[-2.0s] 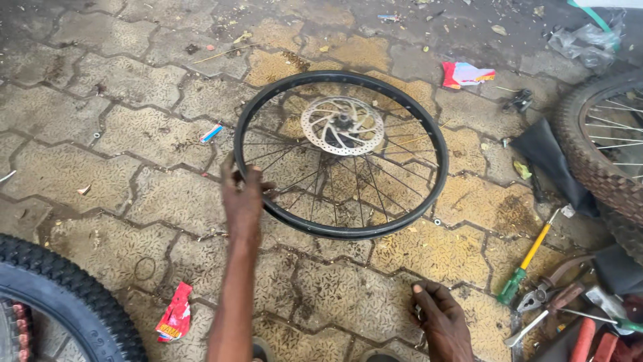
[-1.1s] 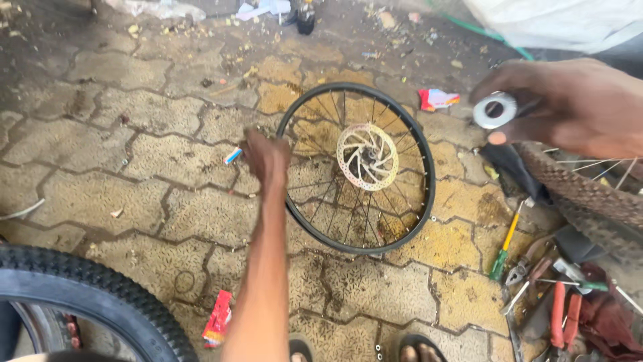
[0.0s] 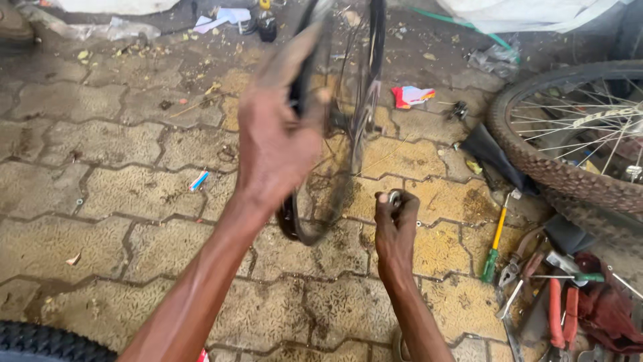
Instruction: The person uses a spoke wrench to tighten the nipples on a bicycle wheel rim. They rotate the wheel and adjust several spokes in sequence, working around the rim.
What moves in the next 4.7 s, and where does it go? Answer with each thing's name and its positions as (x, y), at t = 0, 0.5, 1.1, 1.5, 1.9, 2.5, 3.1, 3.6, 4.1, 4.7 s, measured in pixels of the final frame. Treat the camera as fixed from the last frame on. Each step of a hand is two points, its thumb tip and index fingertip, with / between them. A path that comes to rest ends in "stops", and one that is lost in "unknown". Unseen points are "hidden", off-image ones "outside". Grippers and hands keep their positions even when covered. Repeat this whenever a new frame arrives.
black bicycle wheel rim with spokes and brake disc: (337, 119) (366, 105) (299, 193) (306, 195) (305, 192) (307, 181) (309, 185) (308, 187) (304, 185) (311, 186)
round silver spoke wrench: (395, 199) (397, 196) (339, 168) (277, 186) (271, 185) (252, 192) (244, 197) (244, 189) (242, 185) (251, 174)
left hand: (303, 95)/(294, 41) (344, 149)/(352, 91) (241, 199)/(214, 175) (243, 216)/(223, 199) (232, 196)/(231, 187) (216, 207)/(227, 193) (220, 203)/(229, 192) (214, 199)/(226, 188) (207, 197)/(225, 188) (220, 194)/(224, 184)
right hand: (383, 196)/(390, 199) (385, 196)/(396, 192) (330, 187)/(339, 158) (276, 200)/(272, 174) (269, 200)/(264, 174) (245, 197)/(250, 184) (254, 206)/(249, 195) (246, 199)/(251, 194) (247, 199)/(250, 196) (248, 182)/(253, 174)

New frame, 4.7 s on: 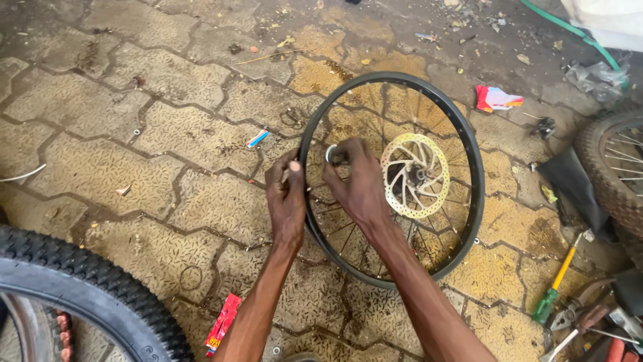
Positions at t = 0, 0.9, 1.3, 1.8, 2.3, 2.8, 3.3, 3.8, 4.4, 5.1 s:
black bicycle wheel rim with spokes and brake disc: (392, 180) (391, 174) (392, 175) (398, 176) (398, 174) (399, 172) (401, 173) stops
round silver spoke wrench: (332, 154) (327, 169) (317, 173) (316, 170) (315, 171) (317, 168) (318, 167) (318, 169) stops
left hand: (295, 169)/(297, 157) (301, 178)/(306, 185) (308, 190)/(305, 179) (310, 190)/(301, 171) (313, 196)/(300, 173) stops
right hand: (327, 162)/(334, 154) (329, 182)/(324, 161) (316, 182)/(318, 170) (330, 169)/(334, 167) (327, 176)/(324, 167) (311, 183)/(311, 150) (309, 179)/(312, 160) (309, 177)/(312, 156) (327, 160)/(331, 164) (336, 162)/(324, 158)

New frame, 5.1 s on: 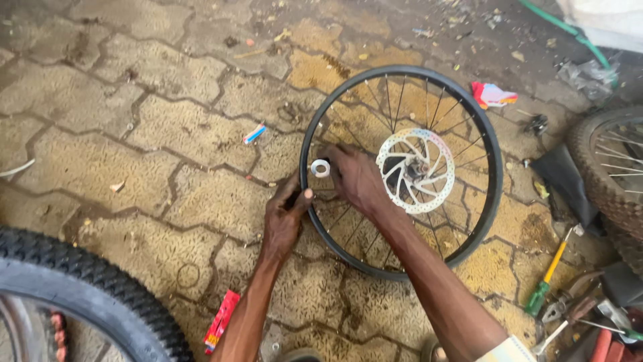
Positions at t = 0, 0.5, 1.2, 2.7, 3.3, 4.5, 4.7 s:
black bicycle wheel rim with spokes and brake disc: (402, 173) (402, 172) (400, 166) (409, 166) (407, 165) (413, 164) (409, 168)
round silver spoke wrench: (320, 168) (326, 164) (320, 138) (325, 141) (322, 141) (330, 135) (334, 134)
left hand: (314, 192)/(303, 168) (313, 193)/(301, 168) (319, 199)/(303, 165) (318, 201)/(307, 167) (319, 200)/(310, 192) (321, 198)/(312, 189) (320, 189)/(312, 180)
right hand: (335, 158)/(323, 154) (325, 176)/(325, 148) (333, 135)/(329, 138) (340, 143)/(336, 141) (337, 143)/(333, 145) (331, 144)/(338, 148) (332, 140)/(338, 131)

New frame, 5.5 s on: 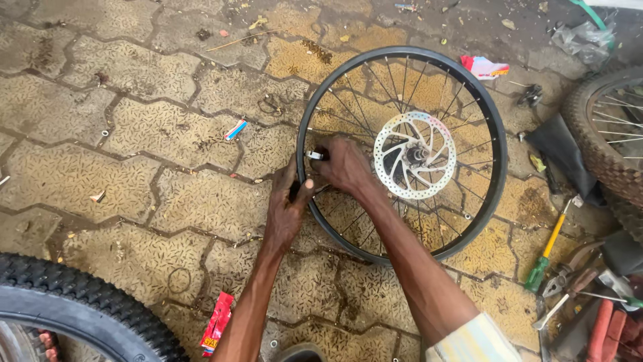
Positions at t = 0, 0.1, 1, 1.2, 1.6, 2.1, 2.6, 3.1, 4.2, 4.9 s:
round silver spoke wrench: (314, 155) (312, 153) (313, 151) (311, 153) (311, 153) (317, 150) (316, 150) (325, 165) (319, 148) (319, 149)
left hand: (308, 184)/(293, 153) (307, 183)/(294, 153) (307, 184)/(297, 155) (306, 183)/(296, 155) (306, 182)/(299, 155) (311, 184)/(300, 156) (315, 186)/(304, 171) stops
right hand: (325, 164)/(320, 153) (311, 168)/(315, 153) (309, 159)/(309, 147) (318, 164)/(319, 156) (312, 165)/(314, 152) (313, 159)/(311, 146) (314, 162)/(322, 154) (322, 173)/(322, 153) (315, 154)/(320, 144) (315, 153)/(317, 149)

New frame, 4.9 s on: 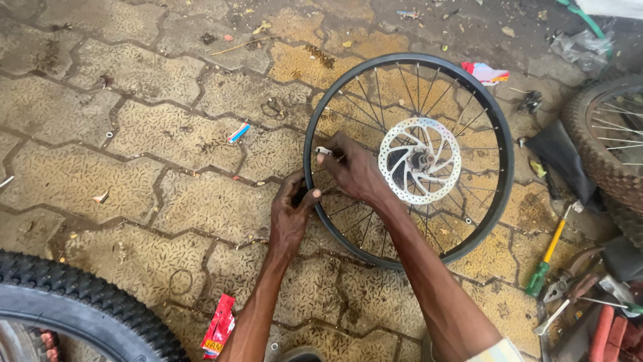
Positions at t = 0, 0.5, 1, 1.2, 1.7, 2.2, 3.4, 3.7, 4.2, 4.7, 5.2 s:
round silver spoke wrench: (323, 151) (334, 127) (325, 155) (322, 166) (322, 168) (327, 164) stops
left hand: (320, 192)/(309, 170) (316, 170)/(306, 154) (329, 195)/(306, 170) (326, 196)/(307, 169) (325, 195)/(308, 166) (330, 200)/(309, 167) stops
right hand: (319, 155)/(321, 150) (331, 139)/(346, 119) (331, 177)/(329, 161) (324, 169)/(326, 161) (336, 166)/(342, 164) (323, 180)/(317, 164) (329, 169)/(336, 160) (321, 173)/(320, 166) (336, 168)/(338, 161) (339, 172)/(337, 168) (323, 180)/(321, 160)

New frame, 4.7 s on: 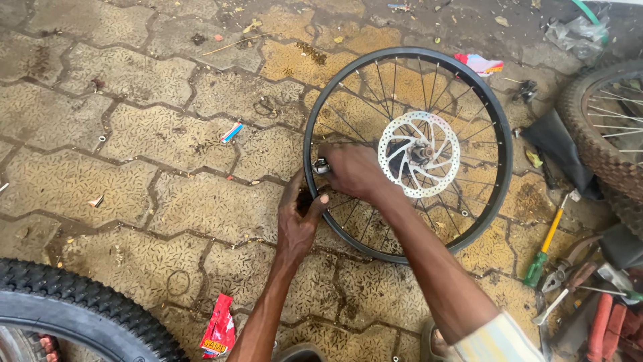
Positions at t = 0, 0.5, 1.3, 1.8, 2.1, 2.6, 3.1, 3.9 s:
round silver spoke wrench: (321, 166) (324, 163) (326, 163) (330, 138) (323, 141) (322, 142) stops
right hand: (336, 170)/(335, 165) (321, 178)/(319, 158) (326, 175)/(331, 156) (343, 153)/(331, 128) (336, 143)/(336, 150) (329, 160)/(328, 144) (318, 155)/(323, 138) (331, 140)/(332, 139)

